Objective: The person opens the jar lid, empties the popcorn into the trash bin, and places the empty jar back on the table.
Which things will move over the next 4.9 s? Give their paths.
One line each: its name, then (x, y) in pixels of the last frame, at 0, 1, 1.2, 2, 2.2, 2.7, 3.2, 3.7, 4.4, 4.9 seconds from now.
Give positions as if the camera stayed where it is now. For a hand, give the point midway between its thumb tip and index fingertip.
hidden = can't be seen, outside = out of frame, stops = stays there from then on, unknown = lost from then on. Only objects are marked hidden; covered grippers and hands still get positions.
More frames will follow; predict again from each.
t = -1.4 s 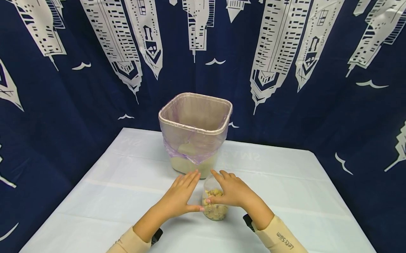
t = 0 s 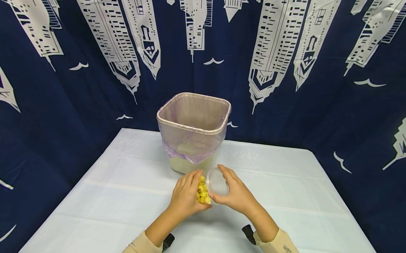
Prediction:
clear round jar lid: (218, 183) (219, 188) (219, 188) (220, 192) (221, 190) (221, 189) (219, 192) (221, 190) (221, 191) (235, 189)
right hand: (217, 179) (223, 178) (221, 180) (219, 194) (221, 181) (220, 182) (218, 192) (223, 182) (220, 191) (234, 186)

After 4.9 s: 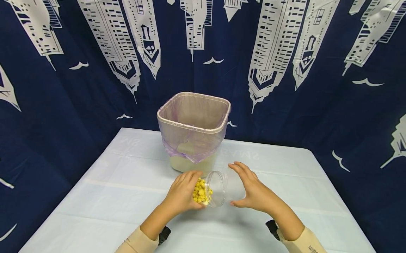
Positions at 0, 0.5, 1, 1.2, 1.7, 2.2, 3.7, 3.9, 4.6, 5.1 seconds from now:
clear plastic jar: (205, 190) (205, 189) (205, 190) (205, 190) (205, 190) (205, 189) (203, 187) (199, 180) (165, 133) (169, 99)
clear round jar lid: (235, 187) (249, 194) (249, 201) (249, 202) (252, 203) stops
yellow popcorn: (201, 192) (201, 192) (201, 192) (201, 192) (201, 192) (201, 191) (200, 189) (197, 183) (162, 138) (168, 106)
right hand: (234, 184) (250, 191) (250, 200) (250, 201) (249, 193) (250, 158) (226, 120) stops

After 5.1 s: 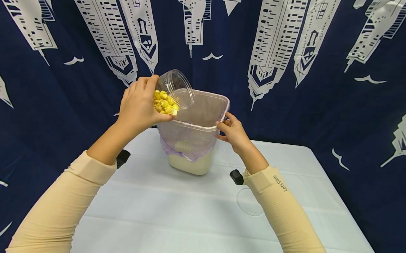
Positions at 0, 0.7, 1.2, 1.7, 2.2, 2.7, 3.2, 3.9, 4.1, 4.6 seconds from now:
clear plastic jar: (166, 96) (171, 97) (174, 96) (179, 95) (178, 91) (177, 88) (187, 94) (200, 137) (202, 149) (202, 169)
yellow popcorn: (164, 103) (178, 107) (186, 115) hidden hidden hidden hidden hidden hidden hidden
left hand: (171, 98) (180, 100) (189, 91) (197, 99) (186, 87) (182, 91) (188, 96) (199, 140) (202, 151) (204, 170)

